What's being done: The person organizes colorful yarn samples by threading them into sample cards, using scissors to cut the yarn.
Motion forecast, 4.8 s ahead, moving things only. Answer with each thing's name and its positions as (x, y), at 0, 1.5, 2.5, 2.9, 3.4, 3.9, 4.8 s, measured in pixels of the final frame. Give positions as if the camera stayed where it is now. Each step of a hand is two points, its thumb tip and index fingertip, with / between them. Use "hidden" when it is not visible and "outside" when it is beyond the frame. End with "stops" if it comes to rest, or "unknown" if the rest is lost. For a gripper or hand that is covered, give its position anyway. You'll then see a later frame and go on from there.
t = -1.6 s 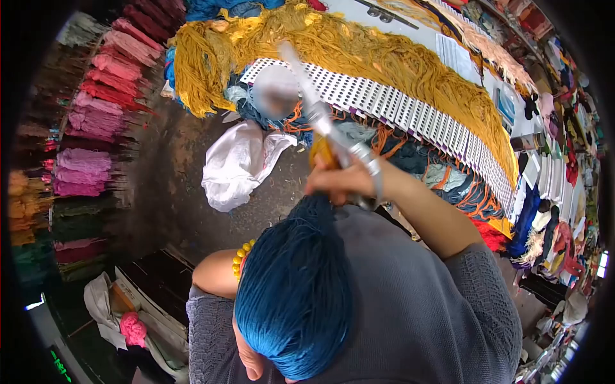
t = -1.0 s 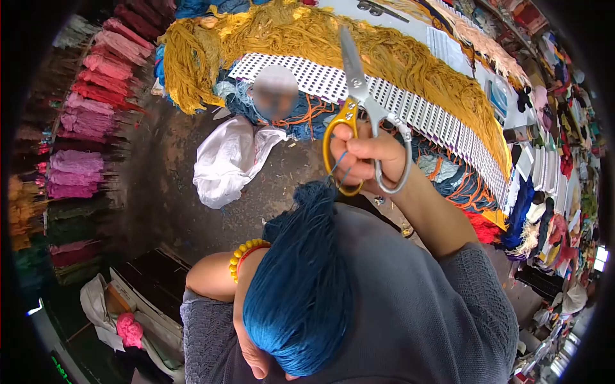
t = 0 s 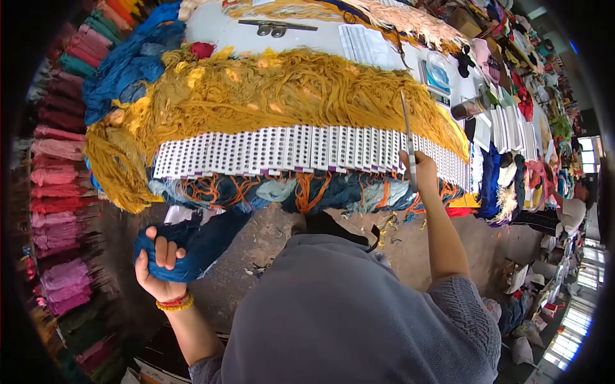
scissors with gold and silver handles: (410, 149) (444, 136) hidden hidden hidden hidden hidden
large blue yarn skein: (190, 246) (260, 142) (61, 214) (72, 240) (97, 214) (107, 194) (117, 193)
left hand: (142, 253)/(152, 228) (213, 126)/(227, 119) (24, 212)/(30, 178) (45, 243)/(51, 211) (93, 205)/(98, 190) (112, 187)/(110, 173) (127, 190)/(128, 181)
right hand: (400, 155)/(408, 161) (441, 141)/(447, 150) (84, 239)/(71, 207) (99, 240)/(93, 219) (102, 203)/(106, 201) (120, 184)/(124, 177) (130, 174)/(133, 179)

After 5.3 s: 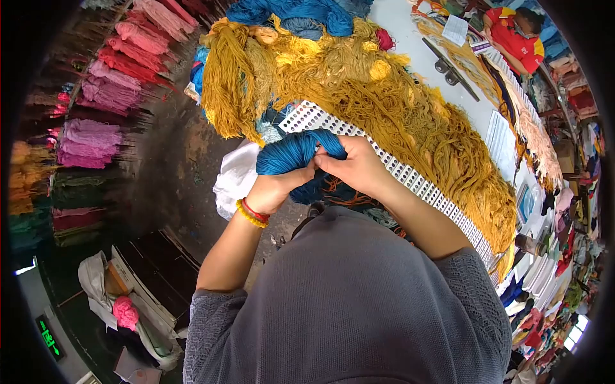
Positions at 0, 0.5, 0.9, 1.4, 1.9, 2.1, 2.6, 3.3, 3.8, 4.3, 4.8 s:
large blue yarn skein: (292, 156) (296, 155) (280, 174) (247, 176) (207, 164) (144, 106) outside outside outside outside outside
small blue yarn bundle: hidden hidden hidden (428, 145) (448, 184) (476, 200) (474, 174) (419, 106) (381, 97) (378, 93) (374, 86)
left hand: (311, 172)/(319, 150) (318, 175)/(324, 153) (269, 173)/(276, 187) (129, 173)/(134, 175) (94, 154)/(101, 149) (77, 80)/(96, 60) unknown
right hand: (317, 162)/(318, 159) (316, 160)/(315, 156) (355, 155)/(360, 170) (492, 134)/(491, 146) (541, 202)/(539, 208) (546, 205)/(542, 215) (534, 177)/(526, 185) (428, 102)/(422, 113) (371, 95)/(371, 103) (369, 94)/(369, 102) (364, 86)/(363, 95)

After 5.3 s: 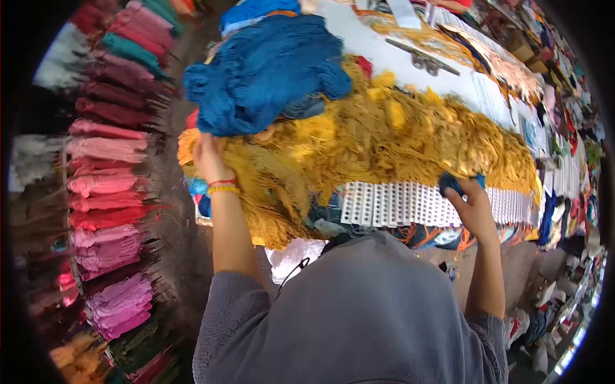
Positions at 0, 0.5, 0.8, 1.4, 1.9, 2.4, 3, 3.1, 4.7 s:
small blue yarn bundle: (455, 184) (508, 198) (539, 231) (372, 265) (269, 186) (265, 179) (269, 169) (253, 175) (318, 186)
left hand: (210, 132)/(210, 129) (491, 219)/(494, 208) (529, 244)/(541, 210) unknown
right hand: (449, 190)/(458, 195) (509, 212)/(505, 222) (541, 254)/(530, 249) (418, 231)/(424, 227) (393, 149)/(389, 137) (371, 191)/(369, 184) (337, 143)/(333, 133) (345, 162)/(342, 152) (363, 205)/(358, 206)

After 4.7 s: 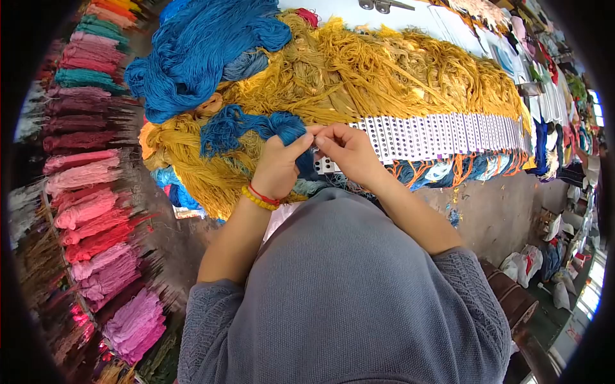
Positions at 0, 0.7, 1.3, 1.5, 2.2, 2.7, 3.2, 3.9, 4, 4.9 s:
small blue yarn bundle: (259, 130) (222, 142) (255, 136) (255, 135) (257, 135) (258, 136) (259, 126) (255, 129) stops
left hand: (310, 133)/(323, 128) (123, 143)/(132, 143) (307, 143)/(311, 144) (309, 135)/(311, 135) (314, 130)/(315, 135) (314, 131)/(313, 137) (295, 127)/(297, 126) (286, 124)/(288, 128) (285, 124)/(287, 127) (292, 130)/(297, 132)
right hand: (318, 139)/(314, 142) (485, 117)/(483, 118) (324, 128)/(325, 130) (321, 129)/(324, 129) (321, 131)/(323, 129) (321, 131)/(324, 129) (324, 133)/(326, 130) (323, 132)/(325, 131) (323, 133)/(325, 131) (306, 139)/(306, 136)

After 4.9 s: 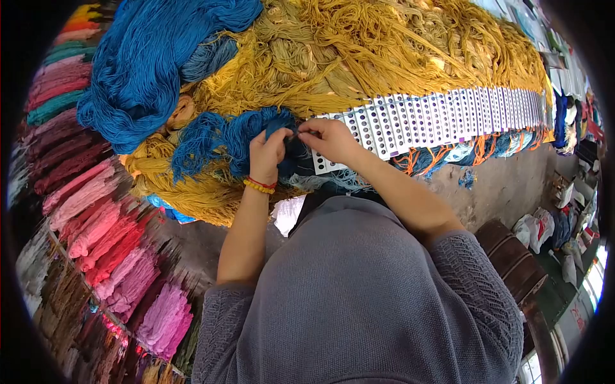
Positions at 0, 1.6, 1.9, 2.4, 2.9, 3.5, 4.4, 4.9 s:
small blue yarn bundle: (235, 137) (192, 155) (226, 134) (231, 129) (234, 144) (234, 133) stops
left hand: (282, 131)/(289, 132) (111, 170)/(121, 169) (262, 121)/(298, 121) (295, 133)/(311, 126) (207, 133)/(210, 141) (317, 126)/(320, 125) (313, 122)/(320, 120) (308, 120)/(314, 122)
right hand: (302, 139)/(301, 132) (311, 141)/(315, 114) (294, 147)/(295, 142) (306, 142)/(305, 144) (367, 114)/(365, 126) (338, 114)/(337, 111) (337, 121)/(336, 114) (335, 123)/(334, 115)

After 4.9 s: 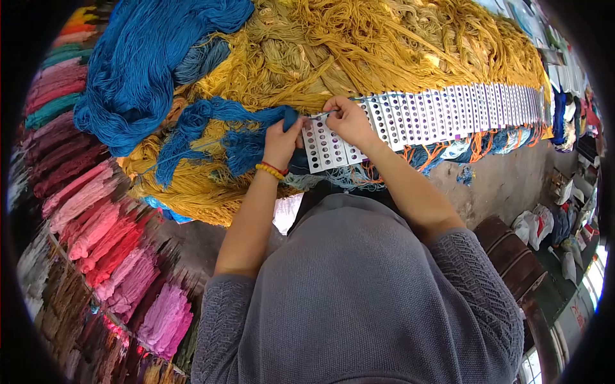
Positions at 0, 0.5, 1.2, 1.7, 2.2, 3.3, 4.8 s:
small blue yarn bundle: (231, 132) (193, 155) (220, 133) (223, 134) (226, 147) (237, 128) (236, 120)
left hand: (301, 120)/(308, 121) (127, 165)/(137, 168) (286, 133)/(307, 125) (267, 132)/(289, 132) (168, 139)/(168, 157) (332, 116)/(334, 118) (285, 109)/(319, 112)
right hand: (328, 122)/(327, 113) (324, 125)/(324, 111) (295, 148)/(294, 149) (296, 149)/(297, 150) (439, 85)/(436, 99) (341, 113)/(340, 111) (306, 134)/(304, 135)

